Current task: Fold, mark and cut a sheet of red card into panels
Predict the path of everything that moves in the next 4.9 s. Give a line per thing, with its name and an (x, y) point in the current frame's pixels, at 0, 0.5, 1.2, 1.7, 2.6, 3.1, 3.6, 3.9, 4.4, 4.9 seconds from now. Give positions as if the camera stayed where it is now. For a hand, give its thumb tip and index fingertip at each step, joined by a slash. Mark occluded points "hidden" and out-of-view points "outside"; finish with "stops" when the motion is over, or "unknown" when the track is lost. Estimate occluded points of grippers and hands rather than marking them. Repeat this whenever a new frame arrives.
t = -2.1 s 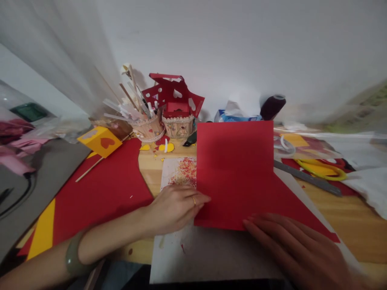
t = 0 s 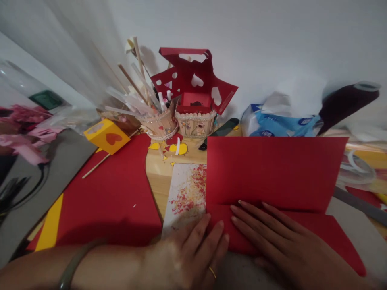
red card sheet: (272, 201) (268, 194) (269, 193) (265, 195) (258, 192) (258, 196) (259, 196) (258, 197) (257, 195) (257, 199)
left hand: (217, 263)/(228, 238) (218, 255)/(224, 237) (216, 245)/(223, 235) (219, 248)/(223, 235) (226, 236)/(232, 235) (218, 230)/(230, 234) (230, 236)/(233, 235) (223, 230)/(234, 227) (224, 224)/(239, 217) (232, 242)/(261, 249)
right hand: (250, 251)/(231, 220) (251, 250)/(230, 221) (252, 250)/(231, 222) (251, 251)/(231, 221) (257, 266)/(238, 220) (274, 286)/(247, 217) (263, 270)/(246, 215) (261, 260)/(248, 217) (266, 250)/(249, 216) (300, 286)/(291, 222)

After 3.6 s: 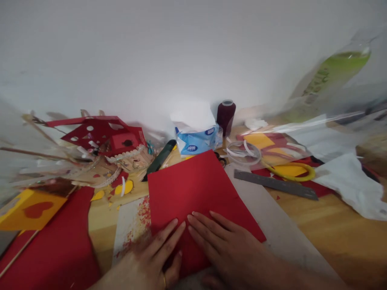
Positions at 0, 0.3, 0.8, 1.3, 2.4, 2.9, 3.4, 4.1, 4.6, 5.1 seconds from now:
left hand: (173, 259)/(179, 255) (167, 255)/(182, 244) (169, 248)/(184, 232) (176, 264)/(199, 256) (154, 246)/(170, 208) (154, 240)/(168, 207) (158, 230)/(173, 215) (157, 236)/(170, 222) (158, 238)/(172, 227) (157, 245)/(171, 230)
right hand: (197, 278)/(185, 228) (197, 267)/(188, 228) (200, 255)/(188, 228) (231, 273)/(217, 216) (189, 267)/(175, 242) unknown

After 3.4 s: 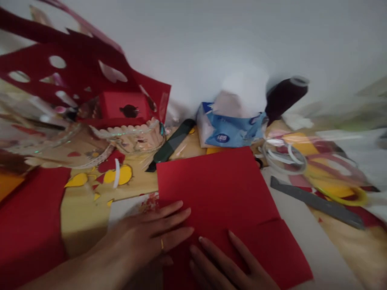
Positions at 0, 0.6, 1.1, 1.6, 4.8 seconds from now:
red card sheet: (221, 216) (213, 215) (213, 214) (212, 213) hidden
left hand: (171, 248)/(194, 231) (163, 243)/(183, 232) (165, 249)/(188, 242) (163, 258)/(186, 244) unknown
right hand: (214, 282)/(190, 263) outside/(225, 258) unknown

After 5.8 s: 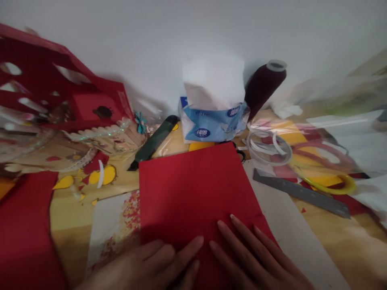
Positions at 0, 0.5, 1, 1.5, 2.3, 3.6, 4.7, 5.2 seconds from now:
red card sheet: (198, 211) (200, 210) (200, 211) (200, 217) (200, 229) (193, 226) (192, 227) (190, 230)
metal ruler: (301, 193) (301, 193) (301, 193) (301, 193) (294, 191) (243, 288) (226, 270) (226, 289)
left hand: (170, 273)/(192, 265) (174, 273)/(193, 256) (159, 263)/(193, 256) (161, 264)/(194, 259) (170, 271)/(194, 269) (172, 263)/(195, 252) (159, 252)/(194, 258) (155, 250)/(195, 263)
right hand: (229, 274)/(208, 242) outside/(201, 259) outside/(202, 270) outside/(292, 279) (295, 212)/(284, 202) outside outside outside

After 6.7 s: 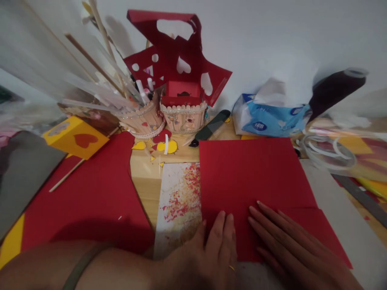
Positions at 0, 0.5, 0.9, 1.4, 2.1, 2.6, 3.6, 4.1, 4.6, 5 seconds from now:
red card sheet: (257, 197) (257, 197) (259, 196) (255, 203) (252, 200) (250, 199) (251, 198) (250, 197) (247, 196) (246, 195)
metal ruler: (362, 198) (362, 198) (362, 198) (370, 210) (355, 207) outside (310, 282) (301, 267) (353, 278) (328, 252)
left hand: (232, 254)/(236, 231) (234, 247)/(236, 226) (235, 257)/(238, 237) (220, 238)/(241, 248) (220, 232)/(240, 245) (222, 234)/(241, 243) (231, 245)/(246, 227) stops
right hand: (275, 258)/(254, 229) (267, 252)/(248, 227) (268, 245)/(247, 220) (377, 218)/(365, 202) (373, 215)/(369, 209) outside outside (295, 272)/(302, 279) (350, 273)/outside (329, 253)/(329, 264)

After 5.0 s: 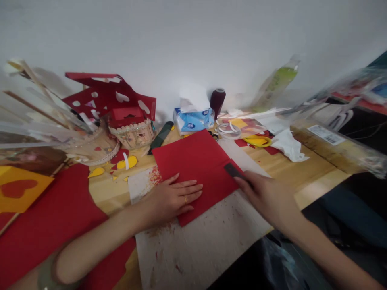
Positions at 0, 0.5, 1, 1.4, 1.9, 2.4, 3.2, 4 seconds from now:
metal ruler: (249, 185) (249, 183) (239, 210) (237, 231) (221, 221) (206, 264) (227, 215) (257, 190)
left hand: (194, 207)/(202, 194) (194, 206)/(204, 193) (179, 199)/(203, 191) (177, 199)/(203, 194) (182, 195)/(203, 195) (181, 197)/(203, 195) (191, 201)/(196, 185) (191, 226)/(192, 182)
right hand: (237, 179)/(243, 187) (242, 181)/(235, 176) (229, 206)/(218, 196) (226, 235)/(211, 224) (210, 223)/(196, 212) (194, 281)/(179, 265) (217, 200)/(223, 204) (239, 180)/(245, 183)

